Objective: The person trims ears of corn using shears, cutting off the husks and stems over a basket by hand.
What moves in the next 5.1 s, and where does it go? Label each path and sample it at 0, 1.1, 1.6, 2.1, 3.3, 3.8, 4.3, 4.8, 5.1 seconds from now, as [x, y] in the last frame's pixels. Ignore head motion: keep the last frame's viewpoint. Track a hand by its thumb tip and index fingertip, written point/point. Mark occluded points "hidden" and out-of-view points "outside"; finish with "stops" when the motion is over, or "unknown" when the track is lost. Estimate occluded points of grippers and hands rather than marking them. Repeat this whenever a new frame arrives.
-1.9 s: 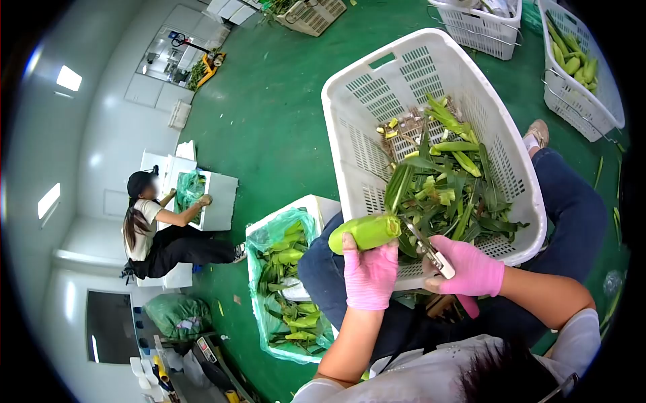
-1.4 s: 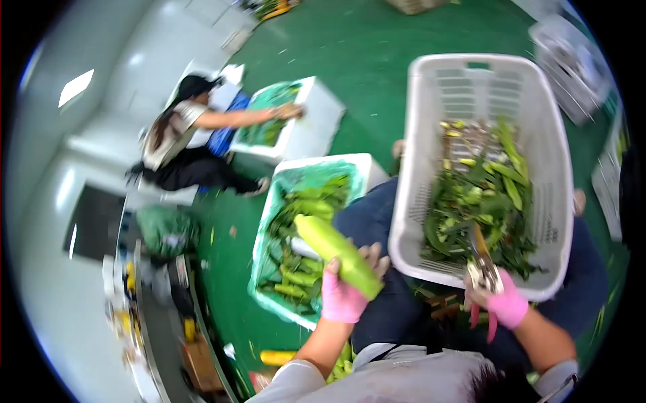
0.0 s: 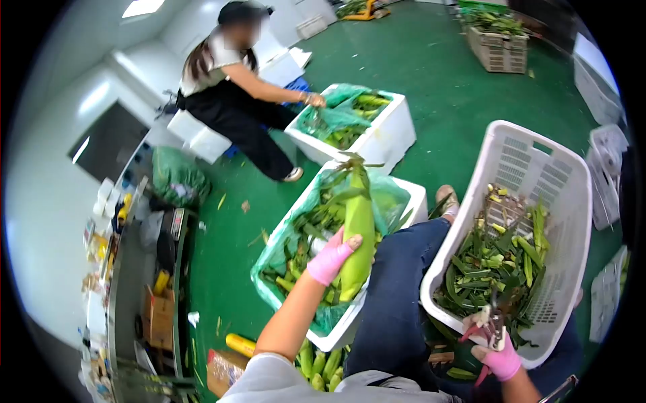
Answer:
pink-handled shears: [494, 330] [503, 330] [507, 333] [504, 325] [542, 295] [495, 318] [500, 326] [504, 316] [490, 323]
green ear of corn: [357, 234] [477, 301] [484, 288] [502, 240] [424, 310] hidden hidden hidden hidden
green ear of corn: hidden hidden hidden hidden hidden [338, 220] [345, 212] [315, 212] [427, 240]
left hand: [359, 237]/[366, 226] [474, 317]/[477, 299] [473, 315]/[489, 272] [510, 242]/[501, 217] [416, 291]/[448, 294] [277, 383]/[265, 379] [342, 220]/[343, 207] [318, 234]/[308, 224] [399, 272]/[395, 245]
right hand: [474, 355]/[477, 319] [492, 343]/[499, 323] [493, 346]/[506, 315] [491, 338]/[491, 318] [561, 295]/[545, 287] [514, 307]/[493, 307] [518, 318]/[499, 314] [503, 322]/[497, 307] [472, 344]/[481, 307]

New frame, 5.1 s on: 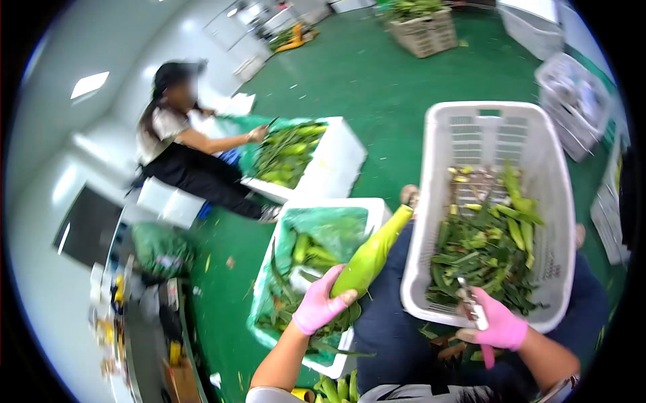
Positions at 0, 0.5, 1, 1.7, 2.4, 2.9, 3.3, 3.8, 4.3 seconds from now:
pink-handled shears: [474, 312] [524, 277] [527, 259] [583, 227] [531, 269] [515, 287] [528, 277] [520, 290] [491, 305]
green ear of corn: [367, 260] [504, 245] [529, 232] [550, 192] [519, 239] [484, 240] [483, 234] [498, 247] [274, 381]
left hand: [358, 294]/[352, 268] [461, 289]/[456, 240] [495, 277]/[494, 237] [552, 220]/[527, 188] [497, 246]/[492, 226] [446, 235]/[461, 231] [443, 228]/[464, 229] [469, 253]/[478, 234] [277, 376]/[281, 377]
right hand: [459, 340]/[462, 299] [513, 293]/[520, 237] [524, 271]/[527, 242] [572, 228]/[576, 206] [520, 283]/[519, 260] [503, 307]/[503, 283] [516, 295]/[512, 289] [519, 292]/[501, 295] [492, 300]/[480, 305]

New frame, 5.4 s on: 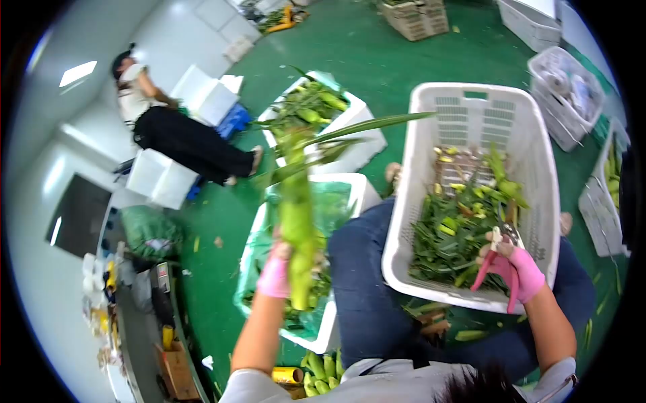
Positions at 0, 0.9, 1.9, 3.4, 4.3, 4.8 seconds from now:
pink-handled shears: [504, 247] [501, 266] [486, 279] [494, 245] [508, 249] [455, 313]
green ear of corn: [298, 222] [473, 268] [436, 261] [468, 211] [358, 302] hidden
left hand: [284, 245]/[304, 229] [478, 280]/[470, 265] [422, 281]/[431, 243] [454, 211]/[455, 189] [346, 281]/[378, 272] [274, 379]/[264, 378]
right hand: [501, 247]/[489, 237] [494, 273]/[512, 240] [477, 292]/[482, 260] [482, 251]/[483, 244] [531, 237]/[507, 242] [448, 309]/[438, 315]

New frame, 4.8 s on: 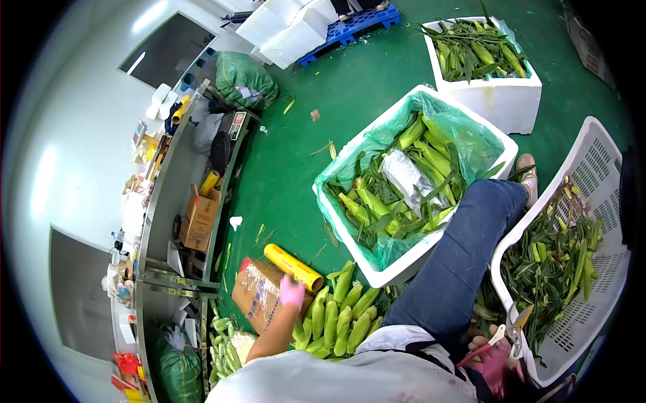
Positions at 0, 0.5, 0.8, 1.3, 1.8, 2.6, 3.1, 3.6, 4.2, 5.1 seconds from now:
pink-handled shears: [507, 338] [512, 350] [520, 318] [549, 321] [564, 326] [578, 324] [563, 347] [575, 320] [568, 309] [561, 310]
green ear of corn: [376, 205] [369, 188] [376, 182] [568, 268] [570, 286] [596, 265] [560, 263] [549, 297] [543, 302] hidden
left hand: [302, 281]/[292, 274] [381, 189]/[367, 195] [388, 185]/[369, 181] [561, 282]/[573, 252] [569, 309]/[575, 286] [597, 225]/[594, 220] [576, 212]/[587, 238] [560, 270]/[583, 236] [561, 293]/[558, 276] [338, 229]/[335, 222]
right hand: [507, 330]/[494, 327] [510, 353]/[498, 338] [518, 345]/[505, 311] [532, 335]/[556, 295] [556, 334]/[558, 322] [571, 324]/[580, 304] [548, 371]/[548, 348] [585, 314]/[583, 306] [552, 314]/[559, 299] [577, 310]/[568, 299]

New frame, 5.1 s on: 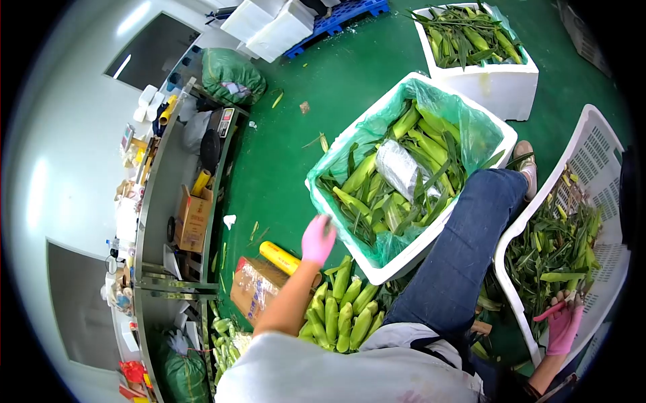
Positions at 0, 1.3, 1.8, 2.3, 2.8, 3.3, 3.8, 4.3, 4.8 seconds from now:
pink-handled shears: [565, 301] [545, 341] [563, 320] [566, 322] [567, 322] [580, 312] [564, 350] [575, 310] [598, 287]
green ear of corn: hidden [550, 249] [560, 276] [569, 284] [610, 223] [593, 265] [578, 262] [549, 290] [455, 265]
left hand: [333, 226]/[330, 219] [546, 288]/[547, 228] [544, 303]/[557, 256] [565, 309]/[569, 266] [616, 237]/[609, 195] [593, 241]/[592, 238] [585, 223]/[602, 244] [564, 263]/[562, 279] [448, 239]/[479, 249]
right hand: [582, 302]/[572, 290] [527, 355]/[551, 319] [554, 330]/[564, 309] [556, 331]/[564, 309] [561, 333]/[561, 305] [576, 306]/[598, 293] [545, 377]/[548, 358] [574, 305]/[573, 296] [591, 287]/[592, 274]

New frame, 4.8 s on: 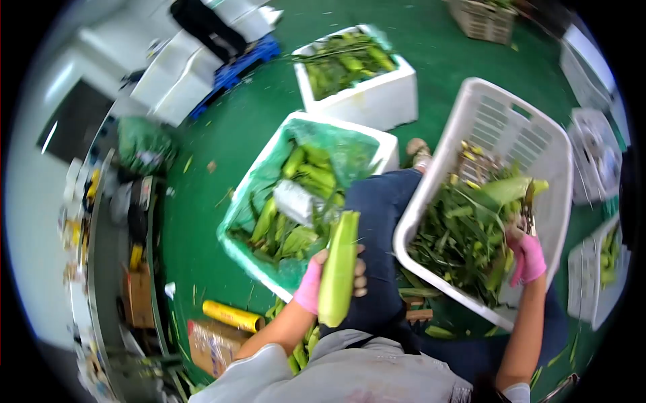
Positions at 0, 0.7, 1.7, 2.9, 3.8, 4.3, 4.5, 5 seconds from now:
pink-handled shears: [527, 230] [479, 288] [488, 285] [516, 262] [602, 256] [550, 240] [553, 240] [552, 256]
green ear of corn: hidden hidden [320, 231] [494, 241] [487, 212] [507, 241] [492, 243] [495, 183]
left hand: [322, 250]/[359, 249] [261, 249]/[262, 239] [323, 234]/[320, 218] [504, 247]/[488, 236] [485, 214]/[482, 210] [502, 270]/[503, 229] [496, 232]/[487, 234] [511, 209]/[488, 167]
right hand: [517, 233]/[514, 222] [506, 272]/[480, 274] [510, 282]/[488, 272] [510, 271]/[520, 249] [595, 261]/[589, 267] [538, 246]/[542, 228] [542, 242]/[547, 225] [547, 268]/[538, 244]

